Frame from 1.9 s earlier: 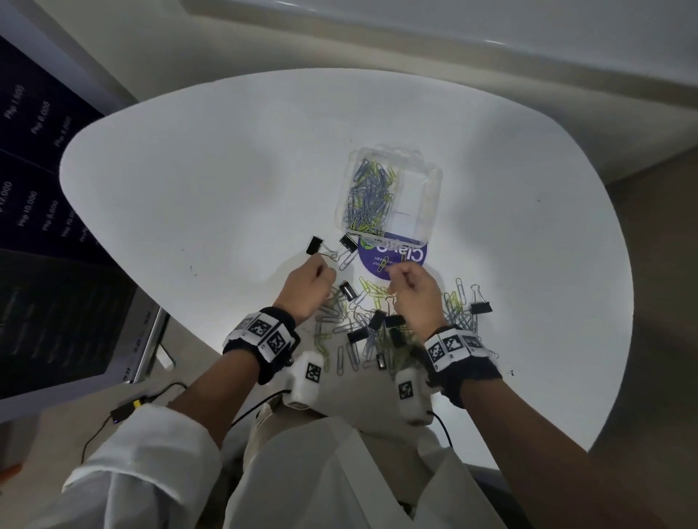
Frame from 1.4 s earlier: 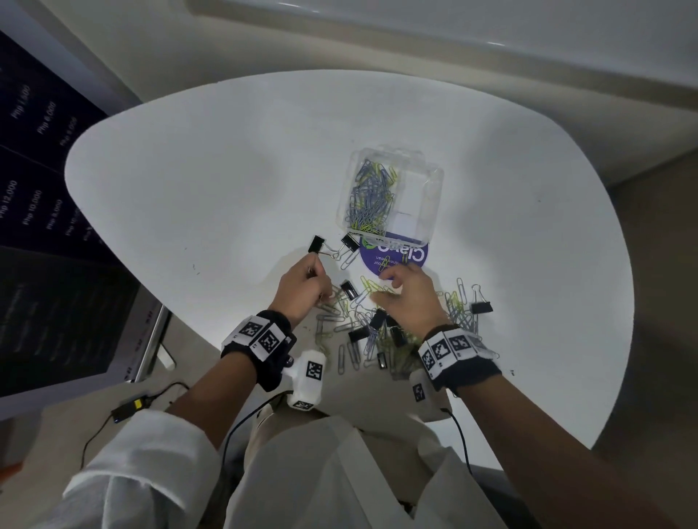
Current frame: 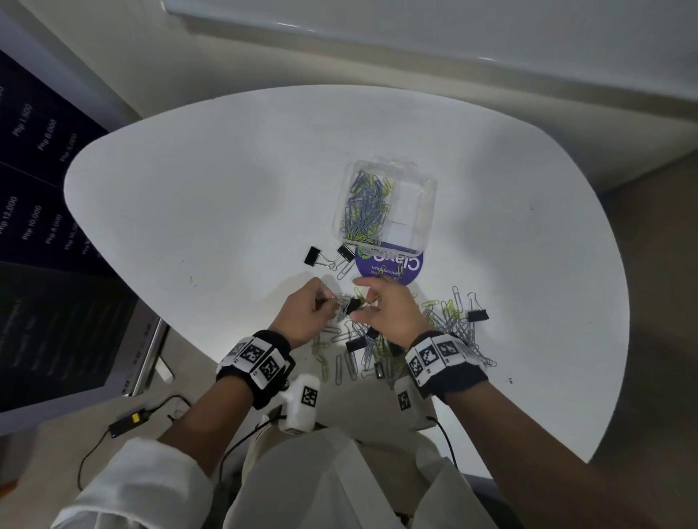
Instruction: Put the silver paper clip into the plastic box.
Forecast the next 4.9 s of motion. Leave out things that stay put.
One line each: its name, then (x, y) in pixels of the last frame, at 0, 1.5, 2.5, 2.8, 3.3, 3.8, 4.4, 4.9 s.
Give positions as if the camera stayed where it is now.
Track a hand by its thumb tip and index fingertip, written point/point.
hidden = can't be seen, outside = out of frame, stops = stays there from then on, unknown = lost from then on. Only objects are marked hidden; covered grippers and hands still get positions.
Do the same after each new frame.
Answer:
black binder clip: (353, 307) (362, 292) stops
small bunch of silver paper clips: (334, 301) hidden hidden hidden (335, 300) (339, 301) (344, 303) (346, 270)
small bunch of green and silver paper clips: hidden hidden hidden hidden (391, 289) (393, 298) (396, 310) (407, 311)
left hand: (334, 300)/(329, 302) (327, 294)/(325, 305) (333, 312)/(321, 317) (329, 301)/(327, 312) (331, 307)/(330, 313) (333, 300)/(328, 310) (335, 300)/(345, 309) (345, 270)/(351, 284)
right hand: (350, 313)/(353, 285) (379, 314)/(390, 296) (380, 292)/(384, 282) (387, 295)/(397, 280) (395, 295)/(391, 287) (411, 305)/(414, 310) (398, 308)/(392, 310) (410, 304)/(402, 302)

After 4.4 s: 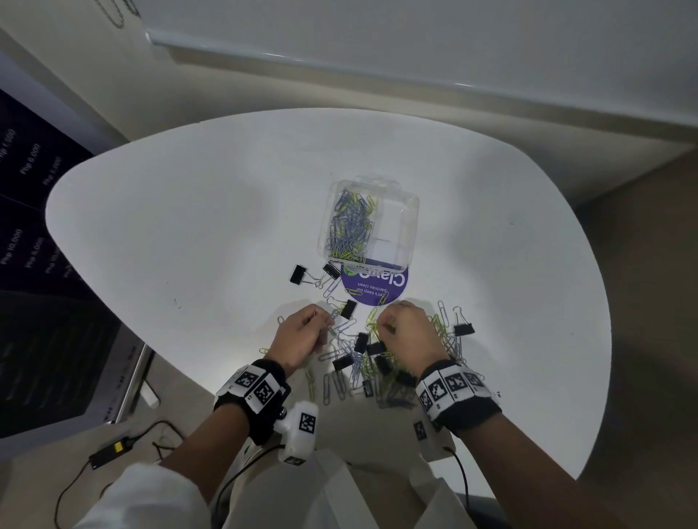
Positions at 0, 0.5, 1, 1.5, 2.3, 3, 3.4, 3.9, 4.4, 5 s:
black binder clip: (348, 310) (348, 310) (348, 310) (348, 310) (352, 312) (319, 290) stops
small bunch of silver paper clips: (329, 321) (331, 288) hidden hidden hidden hidden hidden hidden hidden hidden
small bunch of green and silver paper clips: (383, 326) (393, 327) (361, 240) hidden hidden hidden hidden hidden hidden hidden
left hand: (320, 318)/(331, 327) (329, 288)/(336, 302) (340, 218)/(349, 214) (304, 338)/(307, 322) (335, 314)/(330, 312) (293, 305)/(290, 297) (282, 373)/(290, 342) (329, 363)/(323, 318) (311, 338)/(329, 313) (313, 339)/(322, 332)
right hand: (384, 325)/(378, 327) (396, 320)/(388, 319) (371, 231)/(357, 233) (358, 234)/(348, 223) (371, 319)/(357, 294) (358, 329)/(349, 320) (347, 333)/(342, 320) (382, 333)/(387, 310) (386, 334)/(382, 319) (355, 337)/(355, 329)

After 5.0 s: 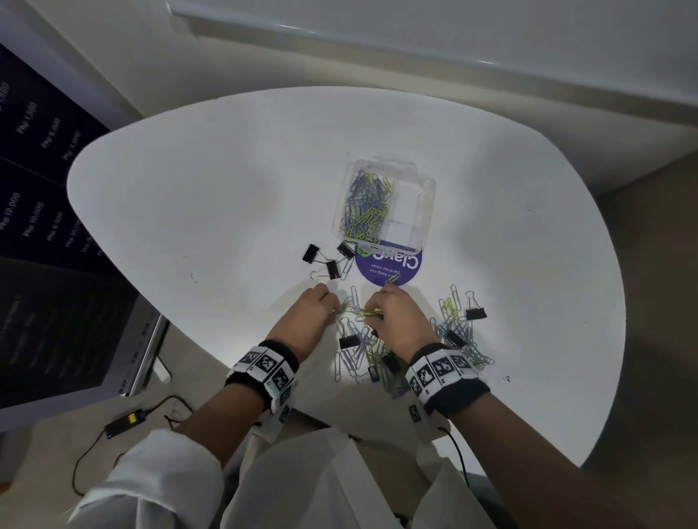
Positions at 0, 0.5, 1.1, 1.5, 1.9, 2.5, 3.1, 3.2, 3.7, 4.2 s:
bunch of silver and green paper clips: (340, 310) (342, 296) (334, 298) (311, 301) (308, 300) (295, 300) (282, 301) hidden hidden hidden
a few silver and green paper clips: (369, 313) (371, 302) (372, 295) (372, 291) (375, 290) (380, 288) (395, 282) (392, 282) hidden hidden
left hand: (325, 317)/(334, 310) (332, 301)/(330, 302) (337, 287)/(321, 290) (311, 290)/(318, 284) (324, 296)/(317, 301) (319, 295)/(314, 299) (291, 286)/(297, 289) (293, 277)/(290, 289) (353, 309)/(366, 298) (380, 323)/(378, 307)
right hand: (367, 317)/(367, 309) (377, 310)/(376, 305) (389, 294)/(385, 292) (383, 291)/(370, 285) (367, 301)/(371, 297) (383, 290)/(376, 284) (401, 287)/(407, 302) (392, 282)/(405, 306) (411, 289)/(396, 293) (410, 304)/(397, 302)

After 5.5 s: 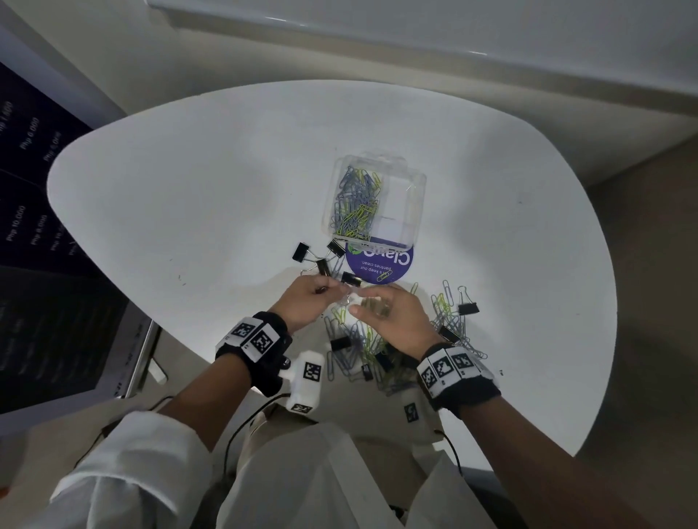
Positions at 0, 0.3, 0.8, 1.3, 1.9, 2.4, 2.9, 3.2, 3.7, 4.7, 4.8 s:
black binder clip: (351, 280) (357, 277) (334, 272) (344, 282) stops
a few silver and green paper clips: hidden hidden hidden hidden hidden hidden hidden hidden (384, 305) (370, 301) (368, 301)
left hand: (345, 285)/(347, 292) (351, 286)/(353, 288) (331, 282)/(330, 284) (334, 316)/(344, 304) (355, 319)/(349, 304) (356, 315)/(351, 315) (345, 295)/(352, 283) (337, 284)/(350, 281) (344, 282)/(348, 284) (355, 304)/(349, 298) (359, 299)/(353, 299)
right hand: (353, 307)/(358, 297) (350, 298)/(349, 295) (373, 310)/(373, 305) (372, 309)/(377, 302) (376, 310)/(380, 313) (397, 297)/(384, 297) (364, 329)/(363, 311) (370, 320)/(372, 320) (374, 313)/(376, 306) (368, 301)/(376, 303) (372, 300)/(382, 305)

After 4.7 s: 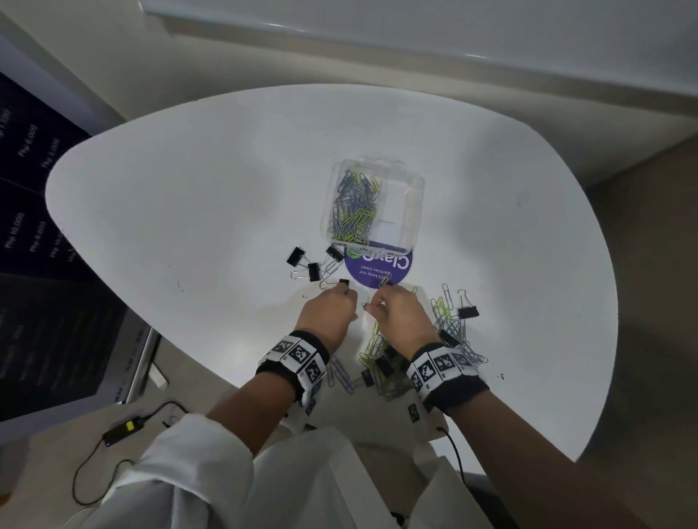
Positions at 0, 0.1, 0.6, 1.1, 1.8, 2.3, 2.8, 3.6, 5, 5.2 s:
black binder clip: (333, 331) (333, 331) (333, 331) (333, 331) (333, 331) (333, 331) (329, 329) hidden (312, 317) (312, 317)
left hand: (354, 308)/(349, 302) (358, 304)/(352, 303) (346, 196)/(351, 206) (333, 254)/(344, 238) (317, 313)/(314, 301) (316, 337)/(306, 327) (315, 316)/(329, 304) (336, 303)/(335, 302) (359, 351)/(348, 339) (339, 359)/(343, 352)
right hand: (368, 305)/(376, 308) (372, 304)/(381, 309) (373, 211)/(375, 222) (362, 206)/(360, 190) (419, 297)/(422, 282) (360, 315)/(359, 297) (354, 318)/(344, 306) (382, 313)/(360, 295) (414, 304)/(403, 308) (415, 297)/(416, 314)

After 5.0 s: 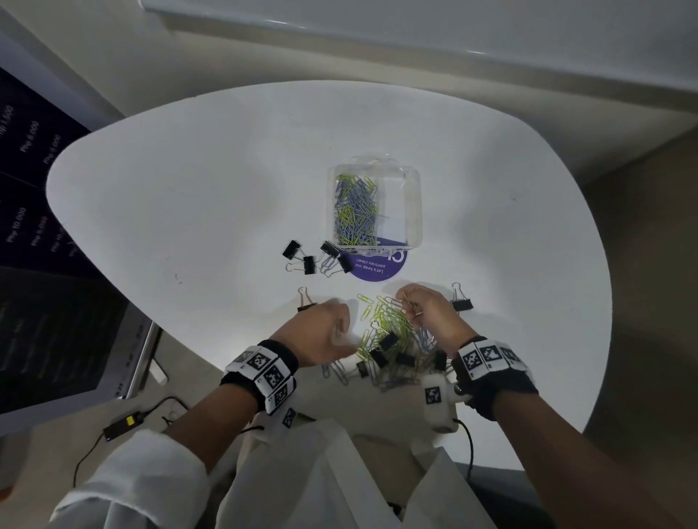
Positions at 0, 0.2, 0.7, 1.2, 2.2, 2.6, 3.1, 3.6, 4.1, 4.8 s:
black binder clip: (388, 340) (388, 340) (388, 340) (388, 340) (388, 340) (388, 340) (388, 340) (393, 335) (385, 334) (363, 316)
black binder clip: (378, 357) (378, 357) (378, 357) (378, 357) (378, 357) (378, 357) (378, 357) (374, 350) (369, 343) (349, 320)
a few silver paper clips: (409, 308) (414, 307) (405, 317) hidden hidden (354, 220) hidden hidden hidden hidden
a few silver paper clips: (336, 371) (338, 366) (345, 343) hidden hidden hidden hidden hidden hidden hidden
left hand: (352, 342)/(342, 331) (333, 351)/(338, 344) (338, 333)/(334, 332) (367, 296)/(365, 304) (351, 213)/(348, 219) (330, 202)/(337, 195) (365, 347)/(362, 326) (385, 361)/(388, 339) (373, 355)/(382, 325) (357, 312)/(372, 311)
right hand: (408, 296)/(397, 301) (409, 290)/(409, 306) (396, 320)/(403, 318) (418, 315)/(423, 326) (406, 248)/(411, 263) (359, 203)/(348, 208) (406, 300)/(401, 291) (391, 348)/(390, 330) (393, 352)/(378, 325) (358, 324)/(355, 309)

